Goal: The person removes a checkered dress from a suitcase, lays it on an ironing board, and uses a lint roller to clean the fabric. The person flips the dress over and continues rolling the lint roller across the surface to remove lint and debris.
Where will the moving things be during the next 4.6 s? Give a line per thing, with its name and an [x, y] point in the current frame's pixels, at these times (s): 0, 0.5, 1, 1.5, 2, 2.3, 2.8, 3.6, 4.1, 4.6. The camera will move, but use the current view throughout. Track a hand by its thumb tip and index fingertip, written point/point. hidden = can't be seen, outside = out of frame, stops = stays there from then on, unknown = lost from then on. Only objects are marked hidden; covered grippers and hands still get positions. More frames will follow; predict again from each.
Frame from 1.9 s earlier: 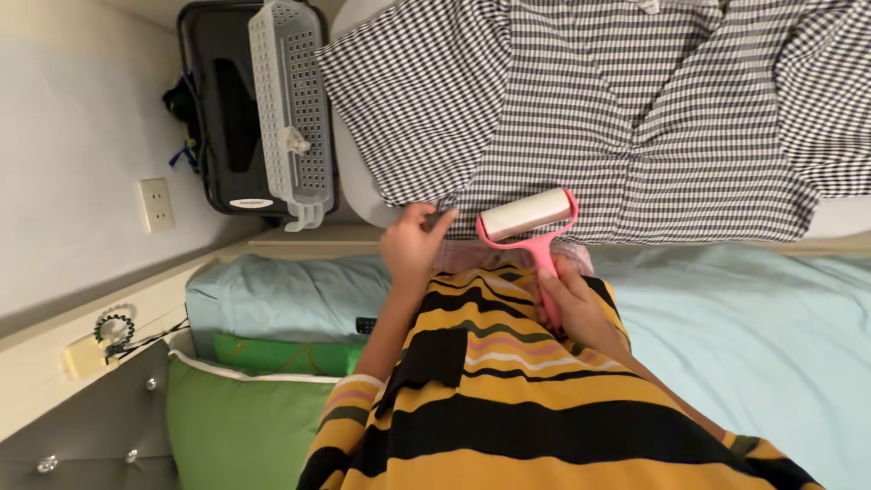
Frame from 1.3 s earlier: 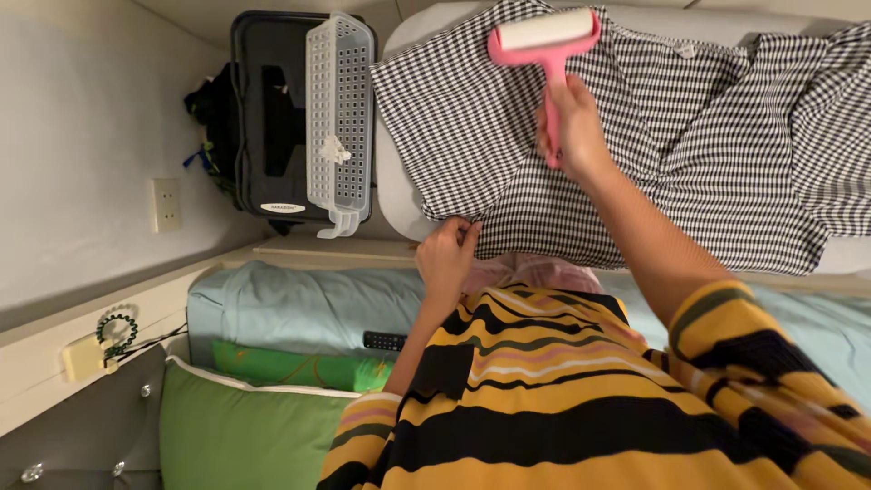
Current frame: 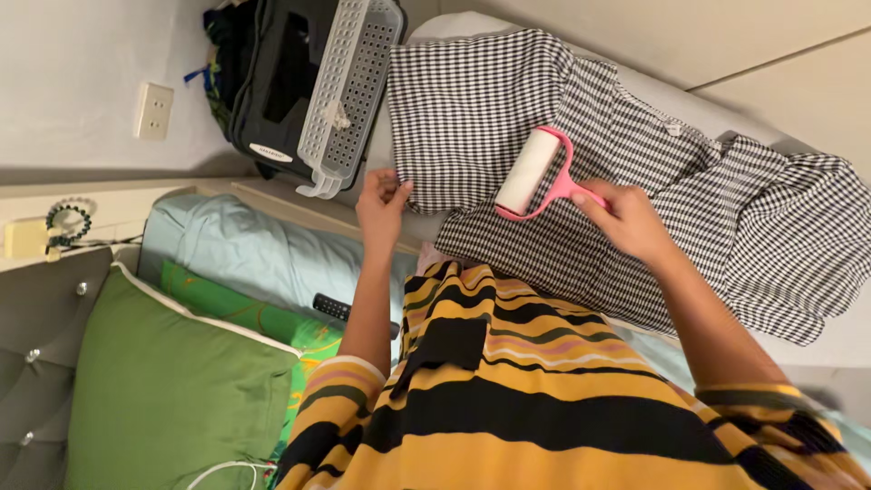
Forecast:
pink lint roller: [547, 181] [457, 152] [468, 130] [471, 104] [437, 64] [514, 20] [543, 104] [579, 69] [610, 111] [603, 159]
translucent perforated plastic basket: [348, 90] [348, 90] [348, 90] [348, 90] [348, 90] [348, 90] [348, 90] [320, 82] [323, 87] [312, 89]
left hand: [409, 183]/[395, 177] [408, 200]/[401, 183] [408, 195]/[387, 184] [437, 208]/[429, 177] [431, 207]/[419, 174] [429, 205]/[417, 173] [453, 192]/[444, 148] [302, 118]/[291, 100] [296, 114]/[286, 94] [290, 101]/[260, 68]
right hand: [576, 199]/[575, 193] [483, 164]/[483, 154] [498, 158]/[499, 141] [491, 128]/[507, 131] [464, 83]/[472, 101] [534, 69]/[518, 79] [547, 140]/[550, 158] [579, 117]/[571, 121] [605, 157]/[591, 160] [600, 202]/[587, 204]

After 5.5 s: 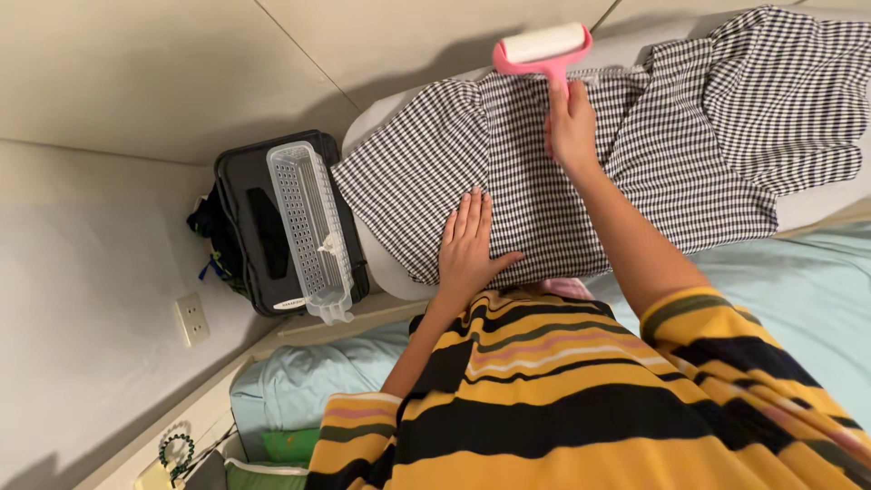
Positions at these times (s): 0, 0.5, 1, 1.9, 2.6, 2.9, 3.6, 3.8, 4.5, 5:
pink lint roller: [547, 59] [651, 172] [647, 108] [728, 245] [785, 13] [803, 112] [782, 81] [828, 3] [802, 150] outside
black-and-white checkered dress: [606, 170] [606, 170] [606, 170] [606, 170] [606, 170] [616, 156] [669, 161] stops
left hand: [524, 257]/[485, 199] [563, 246]/[530, 186] [595, 250]/[556, 180] [653, 239]/[622, 163] [649, 204]/[620, 151] [651, 48]/[625, 42] [686, 91]/[701, 53] [674, 100]/[687, 60] [687, 107]/[698, 71] [679, 108]/[691, 73]
right hand: [558, 89]/[554, 102] [663, 213]/[650, 227] [649, 139]/[645, 158] [727, 280]/[717, 293] [762, 69]/[740, 79] [778, 161]/[753, 169] [746, 116]/[732, 131] [791, 36]/[773, 52] [766, 182]/[746, 190] outside

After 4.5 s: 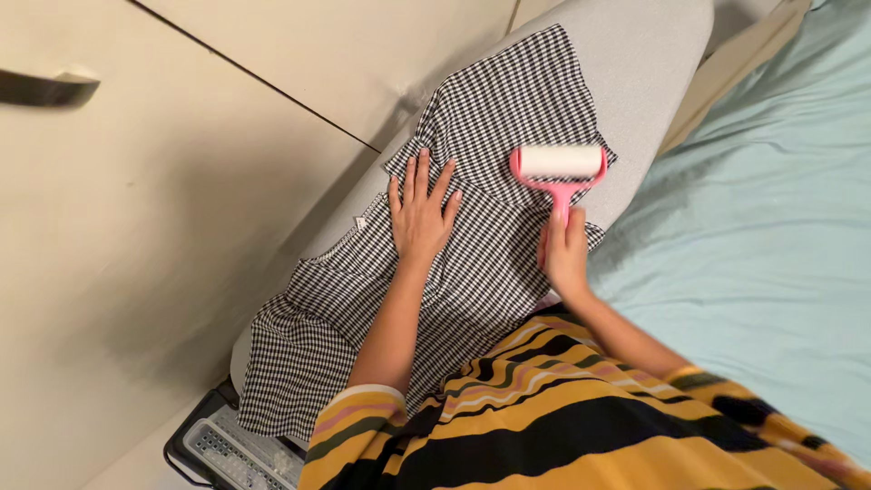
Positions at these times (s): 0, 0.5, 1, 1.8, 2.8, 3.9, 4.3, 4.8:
pink lint roller: [561, 177] [628, 48] [593, 160] [690, 40] stops
black-and-white checkered dress: [446, 265] [446, 265] [446, 265] [446, 265] [387, 350] [410, 241] [437, 256] [431, 247]
left hand: [459, 190]/[450, 159] [456, 194]/[447, 163] [458, 192]/[448, 161] [466, 188]/[452, 164] [342, 439]/[337, 417] [298, 331]/[305, 314] [355, 311]/[348, 305] [363, 317]/[354, 310]
right hand: [558, 210]/[555, 219] [606, 95]/[593, 102] [582, 189]/[574, 199] [684, 99]/[709, 89] [442, 212]/[396, 199] unknown

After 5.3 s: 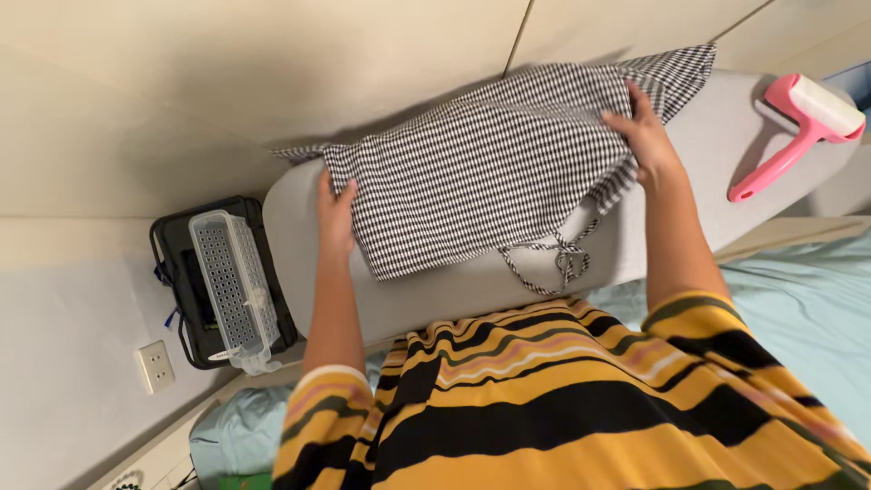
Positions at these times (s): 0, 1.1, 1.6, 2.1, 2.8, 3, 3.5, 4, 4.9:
black-and-white checkered dress: [476, 170] [489, 178] [496, 170] [490, 196] [486, 192] [486, 194] [484, 195] [482, 199] [497, 192]
left hand: [350, 184]/[334, 166] [373, 240]/[359, 211] [375, 237]/[358, 204] [374, 275]/[354, 262] [371, 288]/[371, 287] [372, 288]/[372, 286] [372, 289]/[371, 292] [371, 290]/[369, 291] [384, 292]/[373, 294]
right hand: [606, 123]/[635, 84] [642, 158]/[636, 126] [666, 150]/[673, 104] [643, 236]/[639, 223] [510, 309]/[514, 289] [505, 310]/[530, 294] [533, 341]/[537, 343] [628, 315]/[630, 303] [654, 238]/[673, 246]

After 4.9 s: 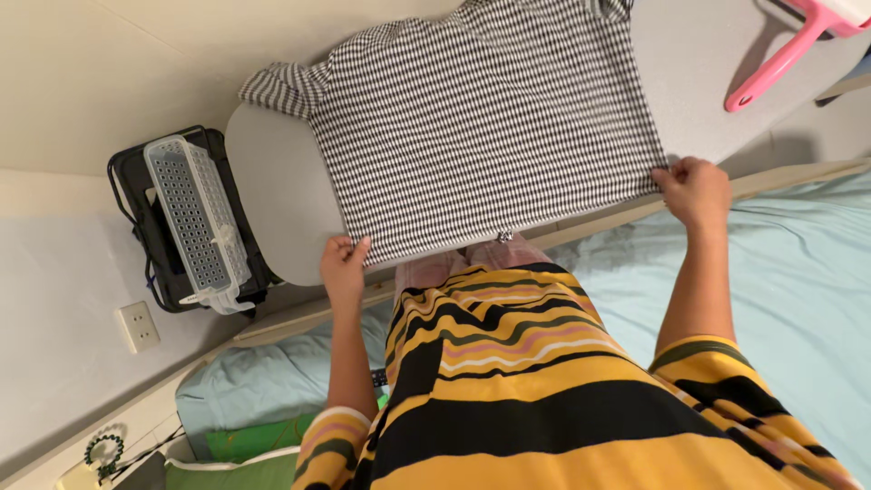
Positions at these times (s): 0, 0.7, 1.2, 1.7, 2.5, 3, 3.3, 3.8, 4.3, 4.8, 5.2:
pink lint roller: [812, 24] [761, 10] [356, 233] [440, 205] [709, 105] [394, 238] [346, 170] [286, 61] [433, 238] [403, 81] [438, 53]
left hand: [365, 236]/[355, 240] [358, 246]/[356, 235] [352, 248]/[343, 223] [359, 257]/[353, 229] [370, 254]/[365, 235] [369, 250]/[355, 252] [367, 257]/[353, 264] [361, 263]/[347, 264] [411, 245]/[353, 191] [422, 256]/[361, 196] [424, 258]/[364, 197]
right hand: [648, 172]/[667, 180] [719, 97]/[743, 71] [380, 236]/[380, 216] [469, 206]/[460, 190] [756, 122]/[749, 116] [412, 251]/[418, 250] [361, 191]/[376, 196] [315, 96]/[324, 88] [457, 266]/[458, 266] [416, 109]/[428, 119] [441, 109]/[450, 97]

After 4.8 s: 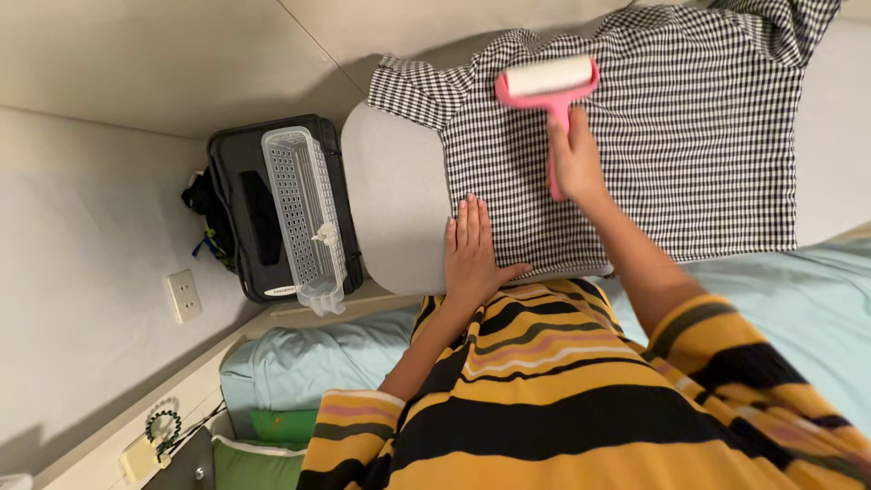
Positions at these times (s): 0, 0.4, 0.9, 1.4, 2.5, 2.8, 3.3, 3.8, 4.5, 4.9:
pink lint roller: [551, 93] [606, 70] [629, 259] [633, 66] [684, 159] [685, 31] [781, 208] [763, 111] outside [807, 198]
left hand: [529, 270]/[476, 202] [532, 272]/[478, 204] [576, 264]/[531, 191] [572, 270]/[530, 196] [638, 255]/[600, 176] [633, 259]/[597, 179] [691, 234]/[648, 156] [706, 243]/[670, 160] [718, 266]/[781, 216] [723, 268]/[781, 223]
right hand: [555, 122]/[561, 133] [590, 126]/[598, 114] [636, 295]/[634, 294] [632, 98]/[634, 109] [686, 191]/[694, 197] [687, 67]/[692, 72] [786, 247]/[781, 241] [766, 145]/[766, 149] outside [816, 226]/[804, 225]

